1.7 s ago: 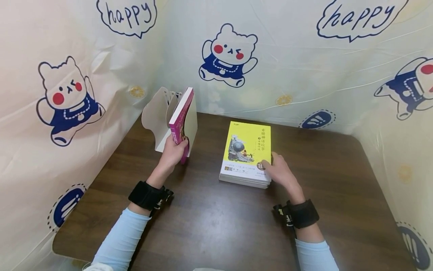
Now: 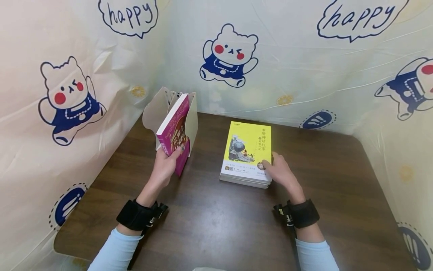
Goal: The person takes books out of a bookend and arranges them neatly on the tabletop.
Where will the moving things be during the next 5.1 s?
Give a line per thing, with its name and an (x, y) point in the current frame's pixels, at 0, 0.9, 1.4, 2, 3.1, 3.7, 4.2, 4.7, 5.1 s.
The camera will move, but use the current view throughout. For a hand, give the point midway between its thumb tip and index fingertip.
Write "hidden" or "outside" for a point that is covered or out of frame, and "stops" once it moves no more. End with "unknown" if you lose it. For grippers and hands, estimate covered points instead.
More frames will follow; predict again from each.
magenta paperback book: (176, 134) (173, 140) (172, 144) (170, 149) (172, 153) (180, 149) (187, 146) (193, 141) (197, 137)
left hand: (171, 140) (167, 148) unknown

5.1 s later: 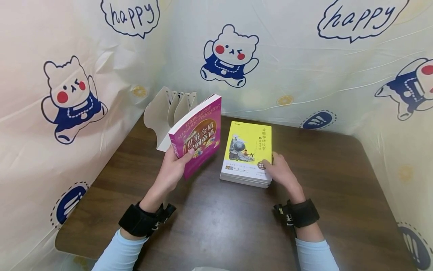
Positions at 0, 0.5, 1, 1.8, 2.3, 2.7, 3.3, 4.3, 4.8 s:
magenta paperback book: (198, 136) (203, 133) (208, 132) (210, 132) (213, 134) (218, 137) (230, 141) (236, 140) (236, 141)
left hand: (185, 142) (189, 138) (192, 133) (192, 130) (195, 129) (198, 129) (210, 130) (212, 136) (210, 138)
right hand: (260, 156) (260, 156) (260, 157) (262, 156) (265, 150) (262, 146) (246, 147) stops

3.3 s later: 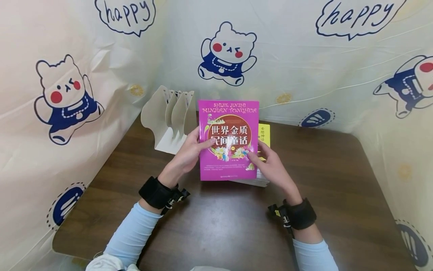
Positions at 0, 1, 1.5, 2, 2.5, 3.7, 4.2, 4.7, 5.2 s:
magenta paperback book: (229, 140) (234, 140) (234, 141) (237, 142) (238, 142) (242, 141) (245, 141) stops
left hand: (207, 130) (210, 135) (208, 137) (209, 139) (208, 138) (212, 138) (214, 138) (217, 139) (219, 140)
right hand: (244, 147) (244, 147) (244, 148) (246, 149) (247, 148) (250, 149) (253, 149) (255, 149) (256, 149)

